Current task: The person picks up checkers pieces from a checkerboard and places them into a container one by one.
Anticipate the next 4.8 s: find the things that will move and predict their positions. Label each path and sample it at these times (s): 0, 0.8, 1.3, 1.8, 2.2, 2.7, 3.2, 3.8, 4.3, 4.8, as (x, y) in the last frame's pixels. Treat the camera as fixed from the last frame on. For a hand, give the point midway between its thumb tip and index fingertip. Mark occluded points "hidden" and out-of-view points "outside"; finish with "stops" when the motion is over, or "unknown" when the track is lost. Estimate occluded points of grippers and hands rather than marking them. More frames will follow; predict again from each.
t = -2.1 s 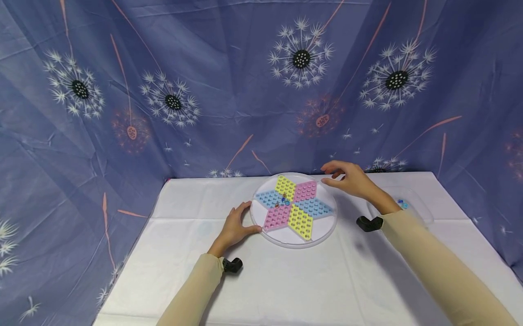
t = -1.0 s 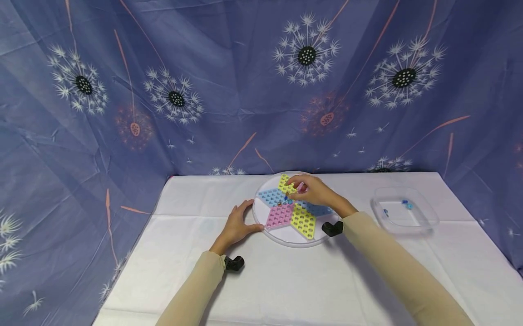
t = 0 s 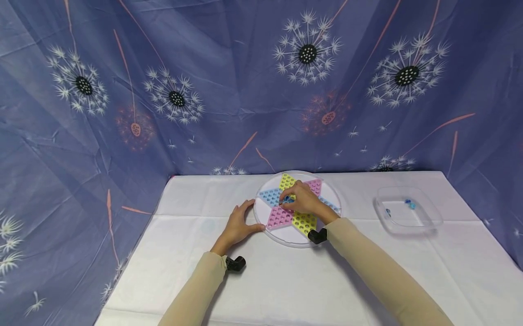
clear gray marble: (281, 203) (281, 203) (283, 199) (284, 191) (287, 190) (288, 191) (299, 190) (320, 187) (338, 185) (366, 184)
right hand: (285, 206) (286, 206) (288, 202) (289, 194) (291, 193) (292, 193) (304, 192) (325, 189) (344, 187) (372, 187)

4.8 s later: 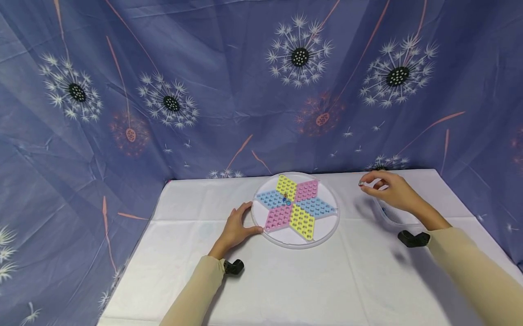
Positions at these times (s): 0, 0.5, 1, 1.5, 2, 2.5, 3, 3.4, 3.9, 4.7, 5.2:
clear gray marble: (361, 184) (382, 185) (385, 187) (385, 195) (385, 196) hidden hidden hidden hidden hidden hidden
right hand: (366, 186) (389, 187) (391, 189) (390, 196) (390, 198) (390, 195) (390, 196) (390, 195) (385, 182) (367, 175) (357, 174)

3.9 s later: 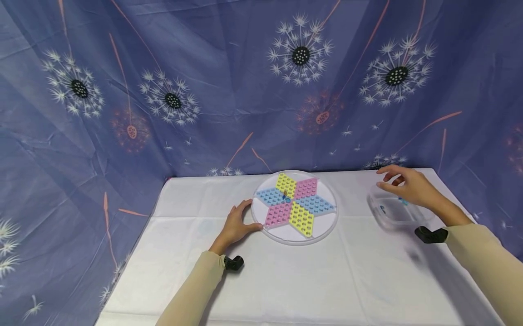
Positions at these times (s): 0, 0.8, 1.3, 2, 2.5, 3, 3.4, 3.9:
right hand: (383, 180) (366, 174) (356, 172) (331, 176) (311, 181) (304, 184) (297, 189) (293, 199)

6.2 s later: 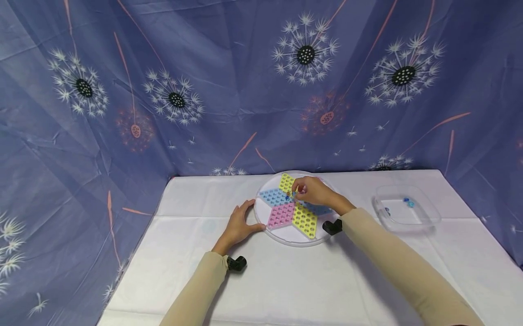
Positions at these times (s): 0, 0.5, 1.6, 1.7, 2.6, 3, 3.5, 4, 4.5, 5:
light blue marble: (293, 195) (296, 182) (297, 177) (297, 177) (316, 177) (337, 176) (362, 179) (387, 186) (396, 191) (395, 193)
right hand: (299, 196) (300, 184) (302, 179) (302, 179) (321, 179) (341, 179) (367, 181) (392, 188) (402, 193) (400, 196)

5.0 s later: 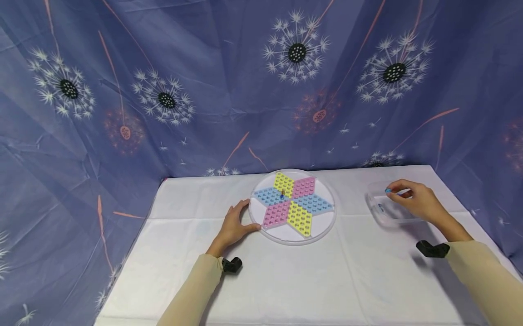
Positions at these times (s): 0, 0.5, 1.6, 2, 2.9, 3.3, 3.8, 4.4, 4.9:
light blue marble: (387, 190) (386, 190) (375, 195) stops
right hand: (392, 192) (391, 192) (390, 191) (385, 189) (363, 179) (352, 177) (331, 176) (313, 176) (301, 181)

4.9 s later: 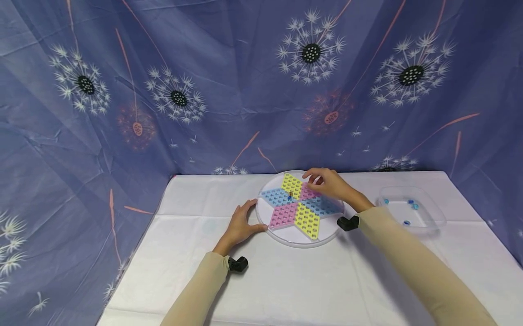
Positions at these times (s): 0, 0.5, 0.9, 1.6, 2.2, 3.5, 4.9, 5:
dark glass marble: (291, 193) (291, 193) (291, 193) (291, 193) (291, 193) (296, 187) (304, 177) (306, 177)
right hand: (311, 183) (301, 185) (296, 191) (294, 195) (295, 195) (301, 189) (309, 180) (312, 180)

